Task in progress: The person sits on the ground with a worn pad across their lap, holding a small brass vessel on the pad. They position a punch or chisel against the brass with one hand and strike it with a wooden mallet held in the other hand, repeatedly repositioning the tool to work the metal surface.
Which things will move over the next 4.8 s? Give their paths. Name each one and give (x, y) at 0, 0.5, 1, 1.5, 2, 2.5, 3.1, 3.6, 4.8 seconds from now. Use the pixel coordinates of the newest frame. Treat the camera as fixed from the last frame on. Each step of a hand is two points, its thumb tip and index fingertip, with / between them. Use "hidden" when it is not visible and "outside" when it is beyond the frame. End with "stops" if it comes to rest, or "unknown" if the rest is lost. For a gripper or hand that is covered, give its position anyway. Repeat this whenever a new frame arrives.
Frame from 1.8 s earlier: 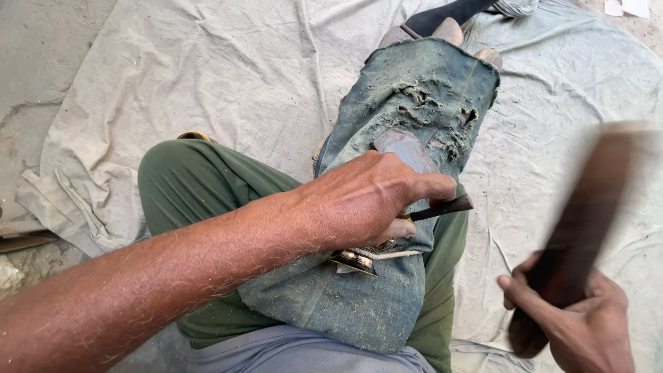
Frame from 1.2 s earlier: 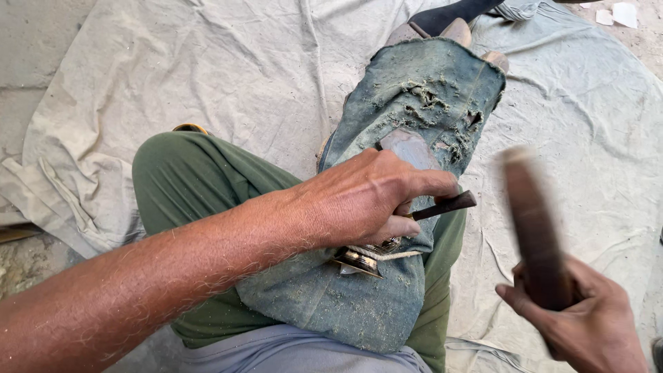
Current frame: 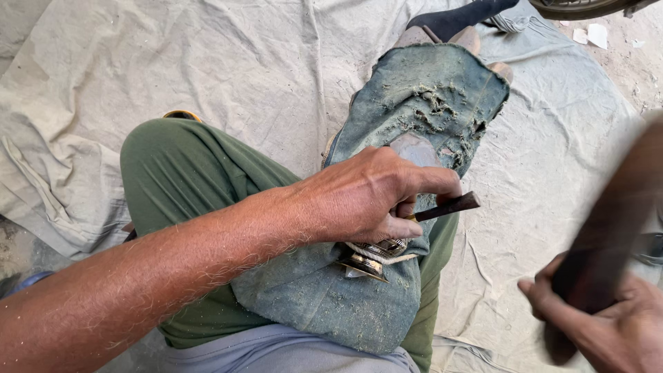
wooden stick mallet: (609, 238) (538, 243) (611, 242) (449, 274) (476, 268) (493, 279) (496, 279) (595, 283) (561, 279)
dark metal punch: (443, 209) (441, 210) (432, 203) (442, 213) (453, 234) (455, 196) (413, 228) (430, 235) (446, 247)
left hand: (418, 236)/(457, 193) (416, 239)/(455, 197) (413, 231)/(446, 193) (421, 245)/(449, 208) (429, 248)/(465, 226) (438, 224)/(459, 194) (408, 251)/(423, 220) (415, 255)/(442, 217) (416, 260)/(457, 233)
right hand: (524, 288)/(545, 278) (524, 301)/(543, 286) (531, 277)/(557, 266) (420, 292)/(425, 283) (435, 309)/(458, 283) (453, 309)/(472, 285) (439, 317)/(460, 290) (508, 315)/(529, 308) (518, 306)/(544, 284)

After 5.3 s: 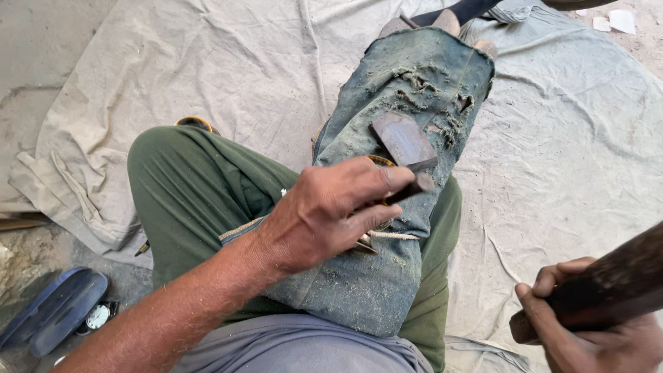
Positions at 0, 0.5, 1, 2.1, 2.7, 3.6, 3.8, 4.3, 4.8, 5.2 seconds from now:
wooden stick mallet: (606, 287) (552, 221) (545, 221) (653, 220) (634, 177) outside outside outside (584, 184) outside
dark metal punch: (406, 192) (409, 192) (417, 196) (385, 177) (399, 185) (403, 192) (388, 184) (381, 172) (387, 180) (370, 171)
left hand: (397, 215)/(414, 178) (398, 215)/(414, 172) (397, 221)/(419, 178) (386, 206)/(388, 160) (392, 210)/(402, 166) (395, 213)/(407, 169) (387, 208)/(392, 166) (380, 200)/(379, 152) (382, 209)/(391, 161) (374, 199)/(370, 153)
right hand: (524, 286)/(549, 271) (566, 269)/(598, 231) (553, 272)/(575, 241) (559, 264)/(584, 227) (586, 264)/(598, 209) (575, 264)/(598, 242) (577, 263)/(599, 235) (586, 233)/(600, 197) (618, 253)/(612, 207) (583, 234)/(603, 200)

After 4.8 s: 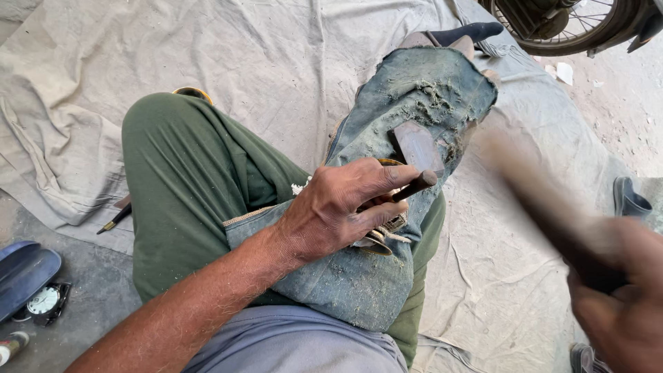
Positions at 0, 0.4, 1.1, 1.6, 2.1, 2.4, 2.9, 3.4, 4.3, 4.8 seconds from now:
wooden stick mallet: (556, 212) (639, 200) (635, 129) (551, 184) (645, 198) (506, 140) (484, 170) (503, 169) (430, 229) (448, 231)
dark metal punch: (411, 189) (398, 179) (396, 176) (401, 180) (377, 168) (381, 173) (377, 178) (379, 174) (294, 184) (331, 177)
left hand: (401, 214)/(421, 172) (397, 205)/(403, 163) (395, 204)/(400, 165) (395, 206)/(407, 166) (384, 195)/(382, 156) (382, 200)/(384, 160) (381, 200)/(383, 158) (382, 198)/(378, 162) (297, 201)/(300, 167) (328, 199)/(330, 163)
right hand: (575, 271)/(576, 234) (552, 253)/(571, 227) (571, 232)/(595, 183) (569, 243)/(570, 217) (562, 226)/(586, 196) (555, 202)/(574, 153) (560, 185)/(554, 142) (564, 209)/(562, 190) (383, 269)/(387, 251) (392, 275)/(397, 245)

